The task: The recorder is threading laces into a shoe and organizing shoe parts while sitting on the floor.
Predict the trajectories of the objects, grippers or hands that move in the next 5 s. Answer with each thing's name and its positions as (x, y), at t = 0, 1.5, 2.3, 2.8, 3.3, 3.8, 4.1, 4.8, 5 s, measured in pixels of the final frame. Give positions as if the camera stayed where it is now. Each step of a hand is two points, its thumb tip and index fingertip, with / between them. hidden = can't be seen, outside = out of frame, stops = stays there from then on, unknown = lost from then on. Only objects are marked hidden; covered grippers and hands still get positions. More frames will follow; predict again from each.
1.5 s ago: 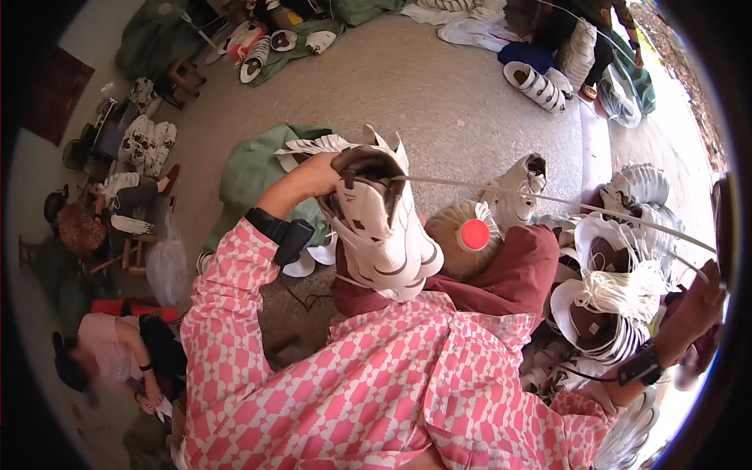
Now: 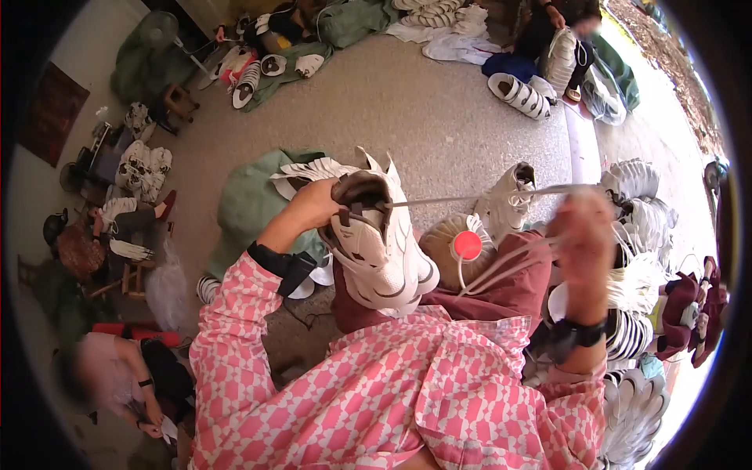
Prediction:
white sneaker upper: (370, 233) (355, 264) (364, 262) (425, 231) (445, 246) (484, 255) (492, 262) (565, 274) (565, 279)
white sneaker upper: (416, 264) (428, 278) (433, 296) (467, 275) (470, 285) (437, 271) (443, 279) (460, 265) (461, 261)
left hand: (349, 209)/(344, 195) (332, 240)/(332, 211) (342, 215)/(355, 209) (402, 190)/(417, 179) (438, 206)/(443, 196) (447, 198)/(454, 199) (459, 238)/(468, 219) (458, 228)/(464, 211) (464, 237)/(465, 209)
right hand: (583, 213)/(573, 220) (398, 202)/(403, 215) (409, 246)/(398, 238) (474, 252)/(466, 244) (505, 234)/(508, 216) (507, 193)/(493, 192) (513, 196)/(501, 193) (563, 221)/(558, 208) (570, 237)/(570, 219)

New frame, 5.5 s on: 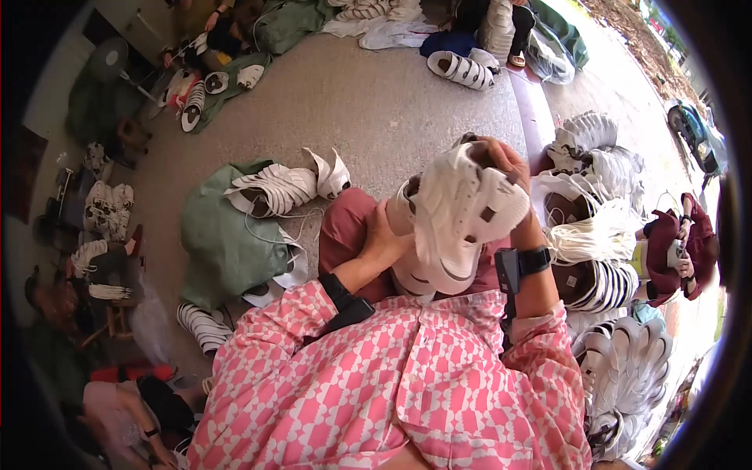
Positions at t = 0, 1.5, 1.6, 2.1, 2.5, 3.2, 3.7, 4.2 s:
white sneaker upper: (464, 211) (412, 241) (409, 243) (415, 237) (419, 238) (425, 242) (429, 248) (425, 239)
left hand: (417, 237)/(386, 197) (408, 217)/(396, 191) (409, 216)/(398, 193) (410, 199)/(407, 188) (409, 216)/(407, 201) (428, 250)/(447, 211) (432, 246)/(441, 208) (417, 195)/(417, 169)
right hand: (492, 146)/(479, 143) (441, 204)/(425, 181) (437, 202)/(423, 182) (425, 225)/(439, 177) (429, 232)/(440, 186) (459, 191)/(449, 193) (465, 190)/(454, 202) (448, 188)/(440, 182)

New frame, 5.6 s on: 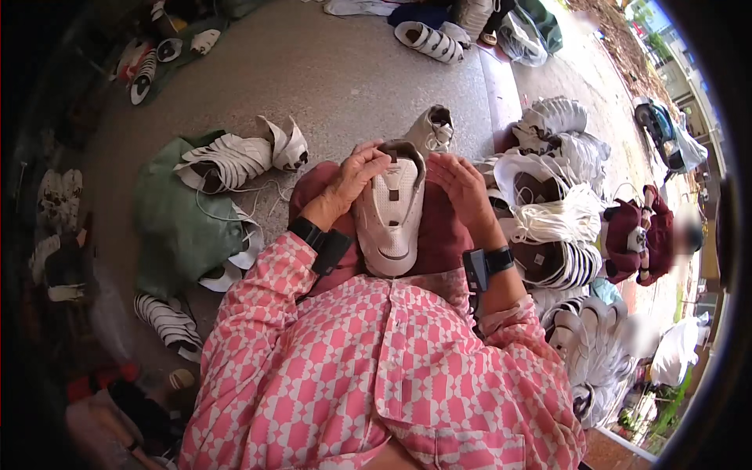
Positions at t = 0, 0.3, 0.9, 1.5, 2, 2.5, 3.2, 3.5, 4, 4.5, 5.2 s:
flat white shoelace: hidden hidden (522, 232) (536, 229) (483, 220) (396, 216) (363, 277) (364, 282) (378, 274) stops
left hand: (386, 162)/(390, 163) (405, 201)/(417, 181) (537, 427)/(553, 421) (348, 257)/(366, 236) (378, 269)/(387, 257) (160, 215)/(169, 227) (114, 245)/(114, 243) (85, 238)/(89, 237) (292, 187)/(294, 183) (385, 227)/(389, 217) (383, 229)/(383, 220)
right hand: (458, 163)/(446, 160) (513, 254)/(506, 254) (529, 239)/(530, 237) (548, 225)/(539, 229) (404, 228)/(395, 244) (547, 221)/(544, 219) (589, 251)/(588, 258) (611, 260)/(611, 266) (494, 200)/(491, 188) (410, 228)/(410, 224) (409, 232)/(410, 227)

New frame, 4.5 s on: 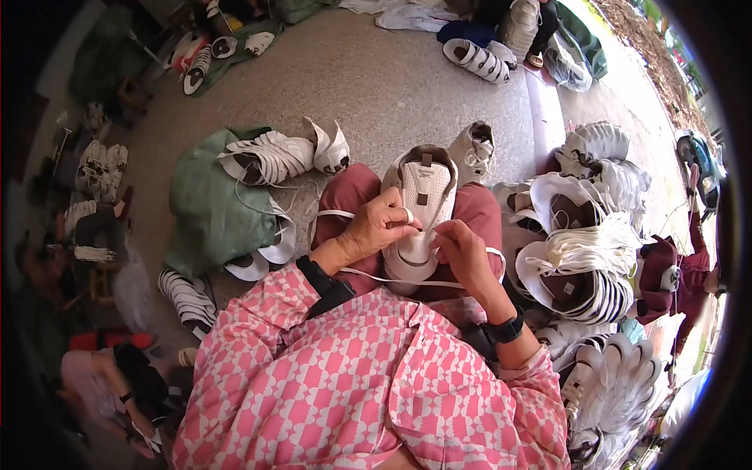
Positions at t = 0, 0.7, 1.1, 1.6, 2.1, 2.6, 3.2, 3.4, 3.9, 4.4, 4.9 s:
flat white shoelace: (405, 282) (403, 283) (405, 283) (401, 282) (399, 282) (396, 281) (364, 212) (364, 216) (415, 232) stops
left hand: (412, 233)/(417, 223) (410, 235)/(410, 226) (410, 235)/(413, 226) (409, 232)/(412, 224) (408, 233)/(410, 225) (405, 235)/(404, 224) (275, 183)/(271, 182) (242, 195)/(239, 195) (376, 217)/(374, 185) (317, 211)/(321, 203) (217, 219)/(220, 209)
right hand: (438, 238)/(439, 234) (436, 242)/(437, 236) (434, 241)/(435, 236) (431, 237)/(432, 232) (428, 235)/(431, 233) (426, 241)/(422, 232) (435, 246)/(427, 217) (446, 249)/(438, 223) (485, 287)/(484, 278) (630, 293)/(632, 287) (634, 294)/(633, 276)

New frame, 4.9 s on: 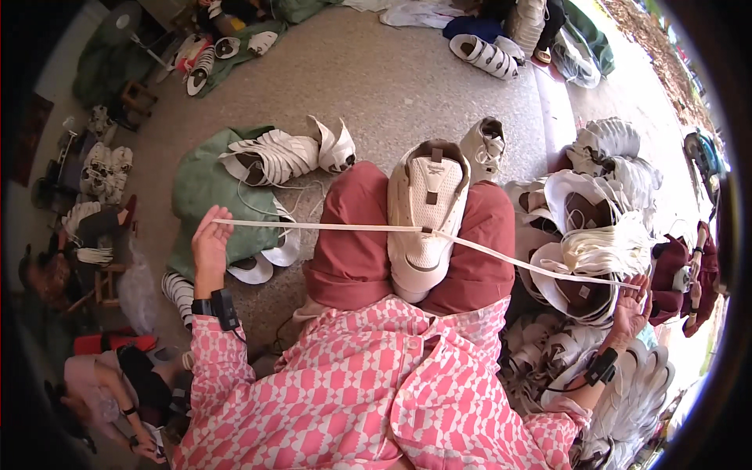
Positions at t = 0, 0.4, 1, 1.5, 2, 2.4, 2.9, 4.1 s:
flat white shoelace: (425, 230) (426, 232) (426, 231) (435, 233) (437, 233) (441, 229) (445, 235) (416, 230)
left hand: (217, 221)/(220, 210) (176, 236)/(177, 229) (180, 205)/(184, 192) (437, 213)/(437, 213) (445, 219)/(439, 220) (444, 219)/(440, 218) (443, 227)/(445, 223) (400, 223)/(402, 224)
right hand: (649, 297)/(648, 278) (633, 296)/(633, 287) (584, 232)/(579, 227) (452, 245)/(450, 243) (453, 238)/(449, 243) (449, 242)/(452, 233) (455, 236)/(457, 227) (440, 234)/(442, 222)

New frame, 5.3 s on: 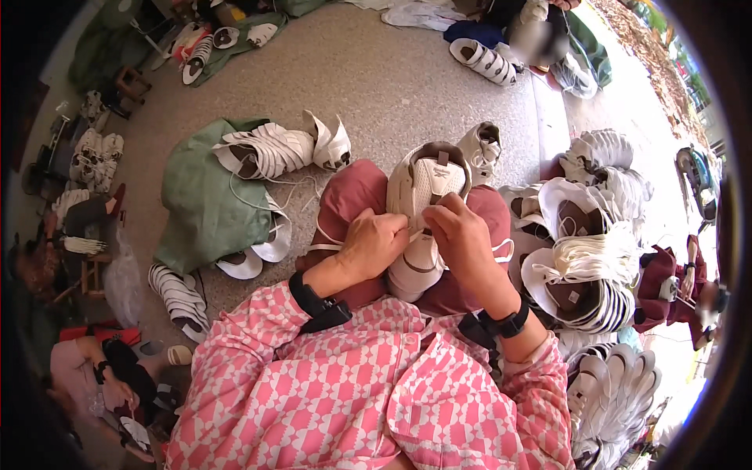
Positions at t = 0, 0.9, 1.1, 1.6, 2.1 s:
left hand: (407, 232)/(396, 236) (399, 235)/(409, 213) (408, 235)/(409, 217) (408, 238)/(402, 225) (414, 238)/(406, 224)
right hand: (432, 221)/(429, 217) (428, 222)/(426, 217) (427, 227)/(423, 222) (426, 231)/(420, 228) (468, 187)/(462, 192)

